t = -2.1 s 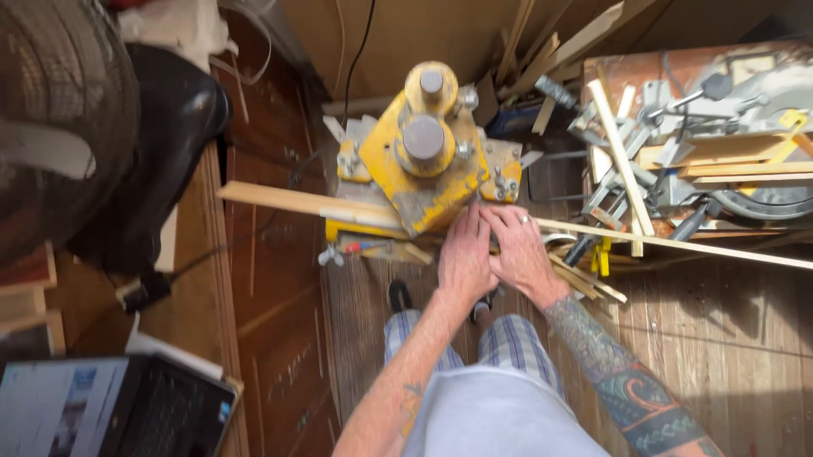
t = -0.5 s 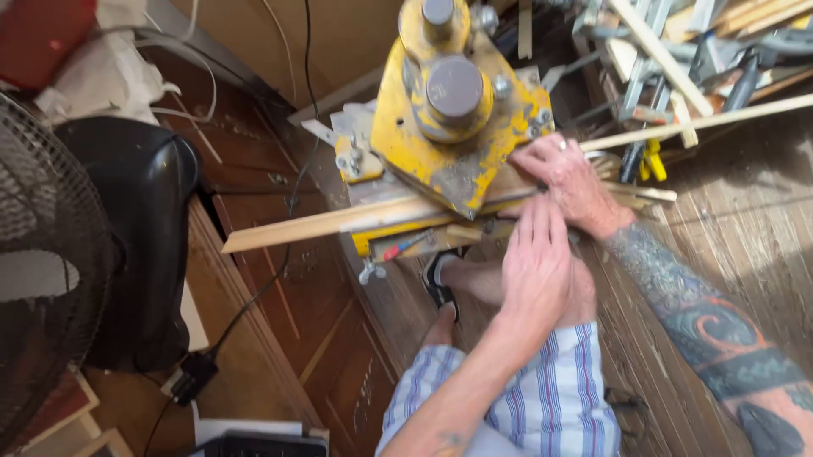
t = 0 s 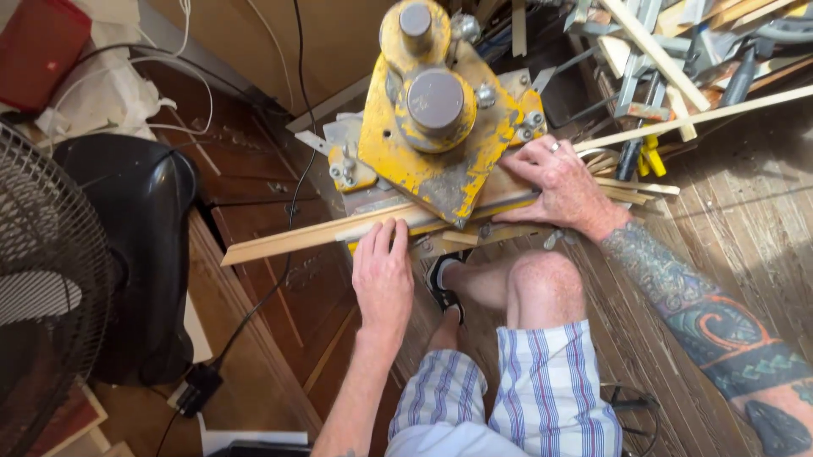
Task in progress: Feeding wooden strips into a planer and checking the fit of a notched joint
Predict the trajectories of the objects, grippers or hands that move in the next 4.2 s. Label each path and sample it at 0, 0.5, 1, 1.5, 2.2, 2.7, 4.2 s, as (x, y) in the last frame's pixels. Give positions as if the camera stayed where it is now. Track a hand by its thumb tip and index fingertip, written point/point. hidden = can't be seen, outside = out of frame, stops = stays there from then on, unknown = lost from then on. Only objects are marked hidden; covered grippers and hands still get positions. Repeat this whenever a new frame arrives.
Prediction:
long thin wooden strip: (705, 117) (706, 96) (709, 114) (696, 114) (733, 97) (729, 110) (792, 79)
left hand: (402, 249)/(403, 220) (401, 241)/(404, 224) (400, 248)/(403, 230) (399, 244)/(405, 226) (401, 244)/(406, 230) (401, 243)/(404, 228) (533, 196)/(505, 161)
right hand: (496, 217)/(504, 165) (498, 217)/(504, 161) (494, 221)/(505, 170) (493, 222)/(502, 168) (494, 223)/(505, 167) (492, 223)/(503, 171) (527, 127)/(518, 108)

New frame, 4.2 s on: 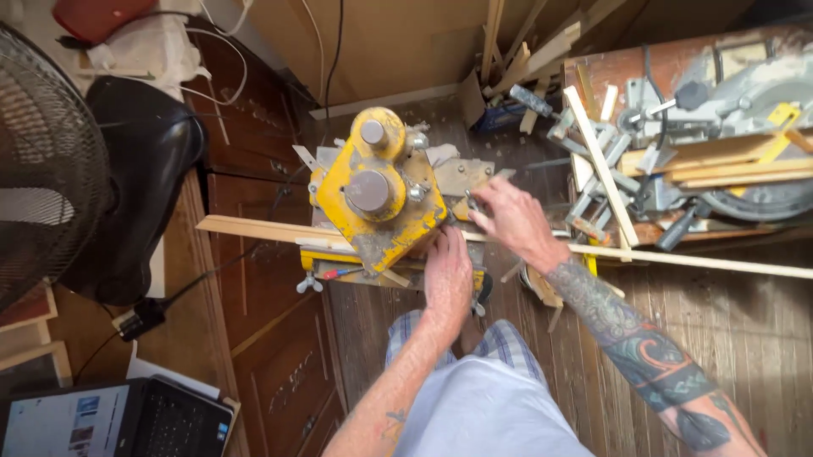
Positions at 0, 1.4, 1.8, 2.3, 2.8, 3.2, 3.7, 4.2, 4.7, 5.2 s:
long thin wooden strip: (673, 259) (668, 273) (656, 307) (673, 354) outside outside outside outside outside (685, 443)
small wooden offcut block: hidden hidden (507, 271) (509, 307) (554, 355) (614, 419) (611, 442) (561, 409) (371, 263) (379, 261)
left hand: (467, 270)/(454, 234) (478, 262)/(469, 243) (514, 295)/(515, 272) (531, 351)/(538, 320) (551, 373)/(572, 345) (621, 456)/(623, 434) outside/(623, 453) (575, 429)/(571, 406) (372, 272)/(347, 245) (456, 345)/(453, 306)
right hand: (474, 217)/(473, 199) (505, 251)/(517, 259) (549, 298)/(544, 276) (570, 337)/(567, 308) (578, 365)/(584, 332) (599, 414)/(601, 374) (621, 438)/(625, 406) (581, 424)/(593, 399) (537, 424)/(542, 392) (547, 395)/(557, 374)

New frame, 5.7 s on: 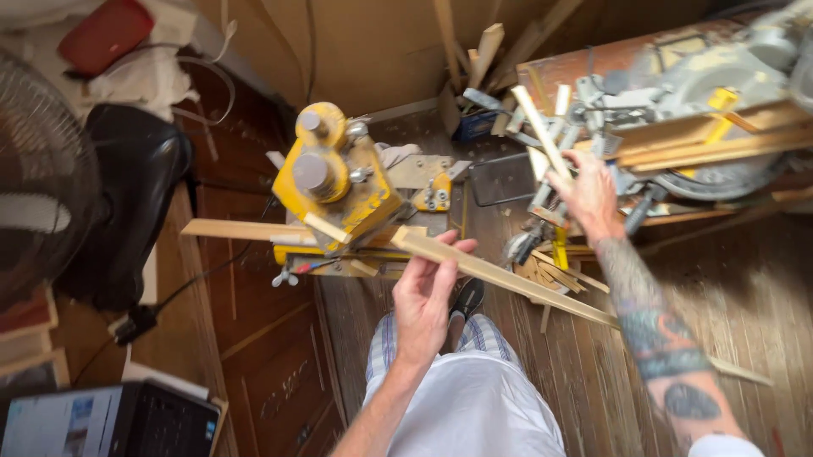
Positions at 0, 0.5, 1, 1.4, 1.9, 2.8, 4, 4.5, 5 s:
long thin wooden strip: (559, 301) (556, 277) (583, 286) (595, 310) (661, 378) (650, 380) hidden hidden hidden
short pale wooden strip: (544, 136) (543, 132) (654, 192) (679, 324) (519, 252) (504, 259) hidden hidden hidden
left hand: (452, 262)/(454, 233) (452, 236)/(456, 207) (466, 217)/(475, 188) (479, 232)/(491, 198) (451, 259)/(480, 201) (465, 274)/(482, 234) (419, 346)/(404, 346) unknown
right hand: (548, 177)/(560, 156) (557, 163)/(563, 150) (676, 206)/(694, 185) (758, 353)/(688, 293) (549, 326)/(572, 304) (526, 306)/(541, 296) unknown

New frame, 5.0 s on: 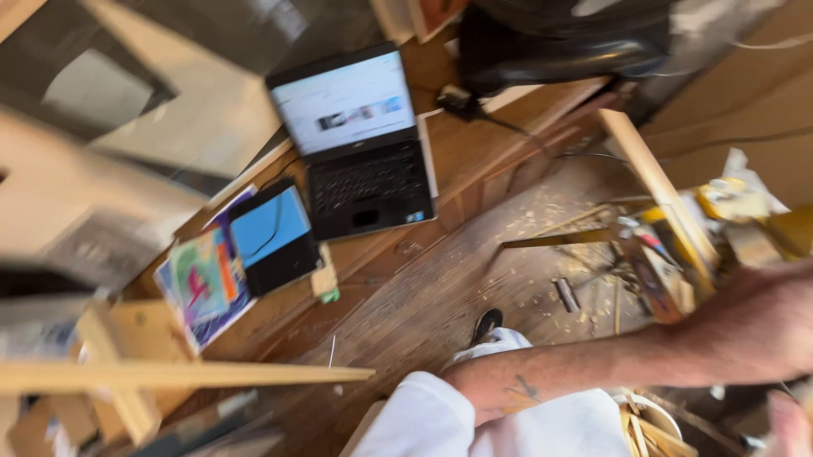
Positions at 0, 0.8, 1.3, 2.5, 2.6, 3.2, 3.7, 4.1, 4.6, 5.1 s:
right hand: (721, 369)/(757, 355) (798, 441)/outside outside outside outside outside outside outside outside outside

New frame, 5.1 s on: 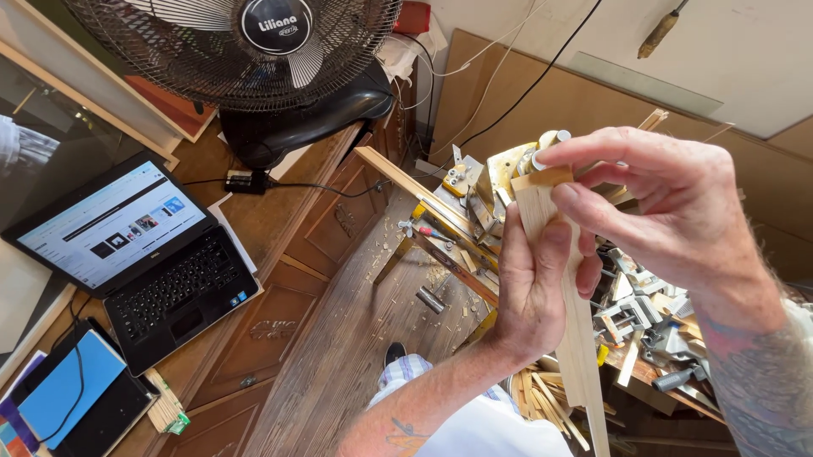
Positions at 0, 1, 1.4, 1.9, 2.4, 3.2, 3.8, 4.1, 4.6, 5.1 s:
long thin wooden strip: (587, 362) (589, 370) (591, 370) (595, 369) (599, 368) (600, 365) (599, 362) (597, 361) (580, 332) (554, 311)
short pale wooden strip: (564, 294) (566, 306) (568, 306) (572, 306) (576, 304) (578, 305) (577, 303) (576, 302) (525, 274) (531, 262)
left hand: (558, 223)/(581, 219) (561, 230)/(578, 232) (564, 233)/(586, 233) (569, 236)/(584, 238) (576, 235)/(588, 234) (574, 237)/(587, 230) (575, 237)/(585, 239) (572, 234)/(586, 240) (494, 222)/(501, 196) (510, 210)/(523, 186)
right hand: (556, 195)/(547, 160) (549, 217)/(544, 186) (550, 218)/(547, 184) (554, 219)/(551, 180) (563, 221)/(554, 180) (560, 221)/(556, 184) (558, 221)/(556, 188) (561, 224)/(556, 172) (562, 212)/(563, 205) (552, 192)/(544, 179)

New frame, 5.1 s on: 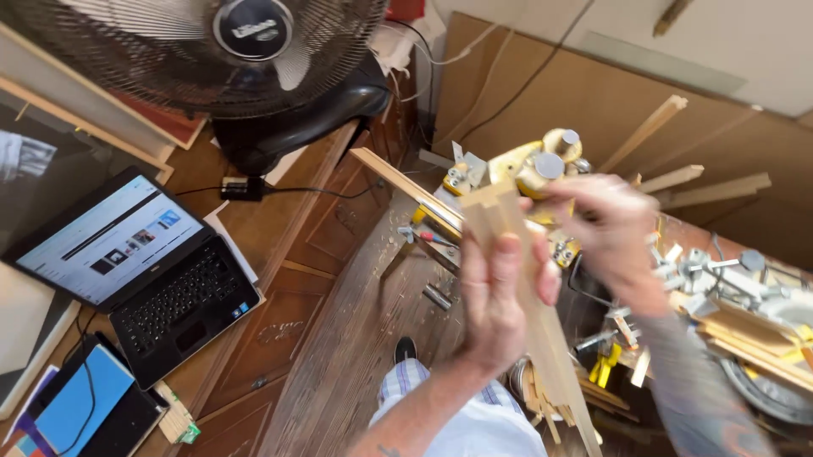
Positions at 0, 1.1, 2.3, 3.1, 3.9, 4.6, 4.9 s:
long thin wooden strip: (559, 355) (558, 395) (567, 387) (564, 359) (565, 366) (566, 363) (555, 361)
short pale wooden strip: (532, 298) (538, 331) (546, 321) (544, 311) (544, 311) (508, 303) (530, 307)
small wooden offcut block: hidden (471, 225) (474, 222) (533, 166) (502, 163) (524, 201) hidden
left hand: (508, 240)/(522, 209) (530, 251)/(543, 213) (535, 248)/(547, 236) (521, 234)/(552, 212) (530, 240)/(558, 217) (478, 234)/(491, 198) (512, 237)/(530, 201)
right hand: (559, 201)/(549, 188) (505, 216)/(493, 216) (518, 215)/(504, 214) (590, 155)/(561, 160) (563, 175)/(545, 166) (529, 218)/(528, 208) (577, 235)/(557, 209)

